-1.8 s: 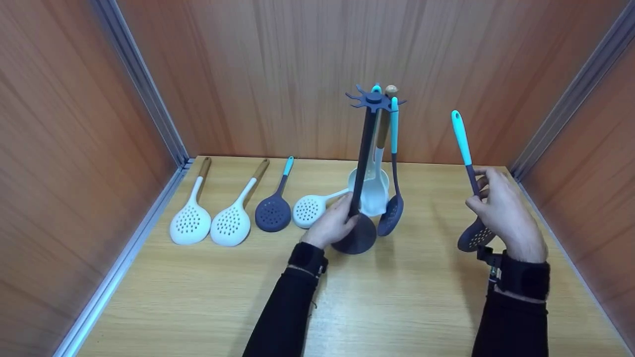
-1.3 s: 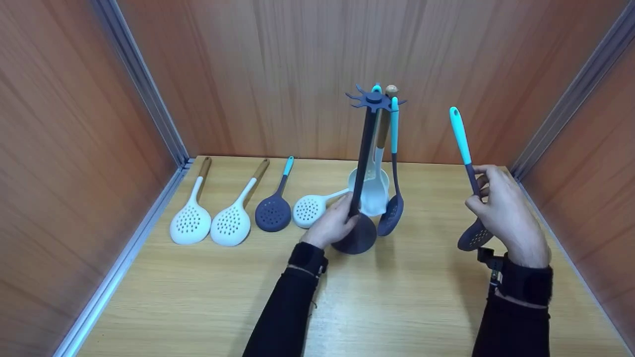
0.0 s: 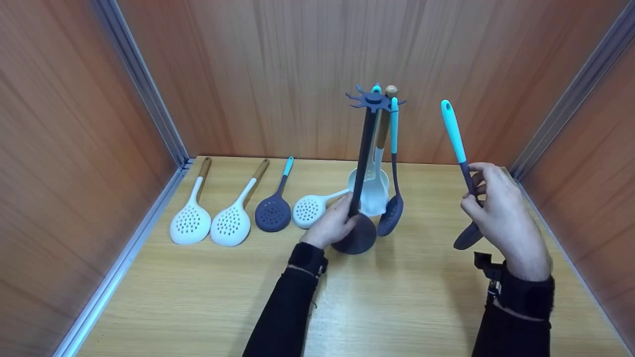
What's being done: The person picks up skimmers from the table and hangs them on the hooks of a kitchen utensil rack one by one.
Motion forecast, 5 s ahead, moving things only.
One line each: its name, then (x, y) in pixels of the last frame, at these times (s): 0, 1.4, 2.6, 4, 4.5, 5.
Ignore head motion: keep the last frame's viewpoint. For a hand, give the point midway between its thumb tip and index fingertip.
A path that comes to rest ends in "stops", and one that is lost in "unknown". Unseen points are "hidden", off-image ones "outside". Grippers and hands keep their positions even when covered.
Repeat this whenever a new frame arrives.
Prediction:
dark skimmer with turquoise handle: (467, 177) (454, 178) (438, 180) (423, 180) (418, 179) (409, 179)
right hand: (465, 182) (453, 183) (439, 183) (421, 183) (415, 183) (406, 183)

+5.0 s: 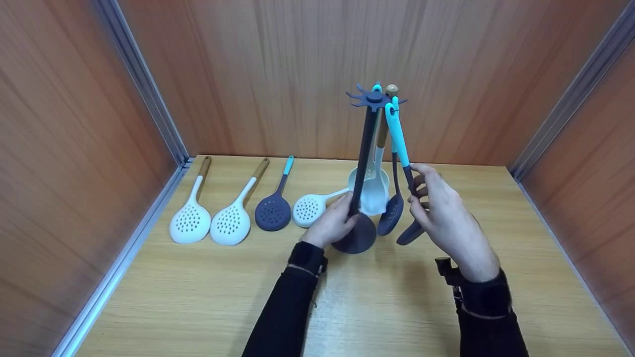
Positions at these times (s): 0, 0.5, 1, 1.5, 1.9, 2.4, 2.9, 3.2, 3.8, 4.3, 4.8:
dark skimmer with turquoise handle: (410, 178) (400, 177) (399, 179) (403, 178) (414, 173) (428, 169) (426, 163) stops
dark utensil rack with hooks: (362, 167) (362, 166) (368, 166) (371, 166) (381, 162) (390, 162) stops
left hand: (356, 204) (355, 204) (357, 206) (358, 208) (363, 207) (371, 205) (370, 203) (360, 197) (334, 190) (328, 195) (327, 197)
right hand: (406, 183) (395, 183) (393, 185) (399, 184) (409, 181) (428, 172) (410, 171) (396, 171) (376, 172) (374, 177) (375, 178)

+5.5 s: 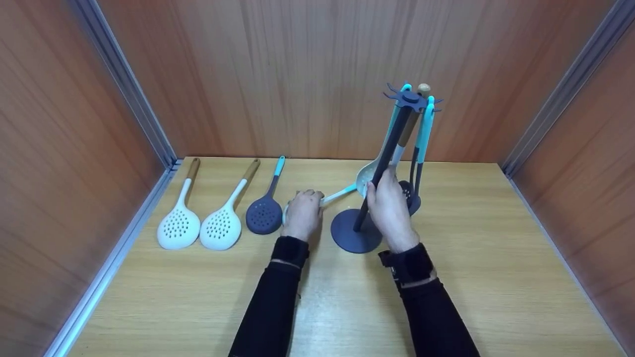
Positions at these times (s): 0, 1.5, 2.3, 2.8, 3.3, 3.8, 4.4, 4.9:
pale skimmer with turquoise handle: (326, 199) (321, 191) (316, 181) (314, 171) (311, 164) (311, 157) (314, 154) (320, 149)
left hand: (318, 203) (310, 196) (307, 186) (306, 178) (303, 173) (303, 165) (306, 160) (311, 156)

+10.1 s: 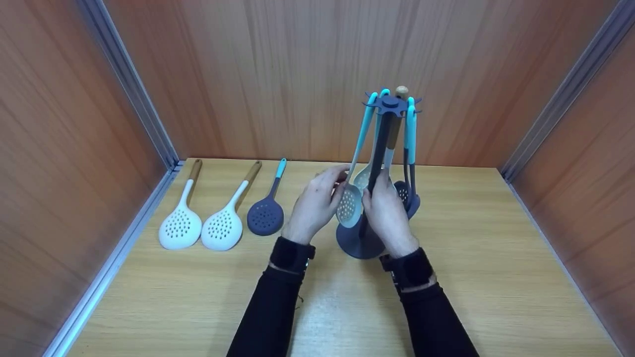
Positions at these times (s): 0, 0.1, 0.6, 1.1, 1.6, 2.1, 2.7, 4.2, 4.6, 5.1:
dark skimmer with turquoise handle: (270, 197) (270, 197) (270, 197) (270, 197) (270, 197) (270, 197) (272, 195) (278, 199) (281, 201) (282, 203)
left hand: (343, 176) (343, 176) (332, 175) (306, 181) (293, 187) (285, 192) (283, 196) (274, 200) (273, 205) (272, 210)

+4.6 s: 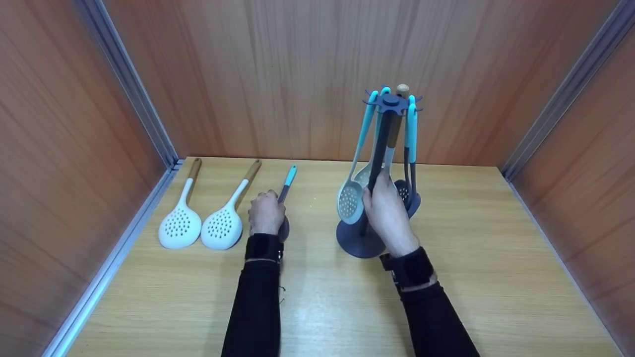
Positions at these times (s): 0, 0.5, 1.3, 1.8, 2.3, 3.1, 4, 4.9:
dark skimmer with turquoise handle: (281, 200) (282, 202) (283, 196) (287, 188) (290, 174) (295, 157) (300, 154) (301, 153)
left hand: (273, 204) (272, 209) (276, 201) (281, 189) (283, 178) (287, 170) (289, 164) (292, 160)

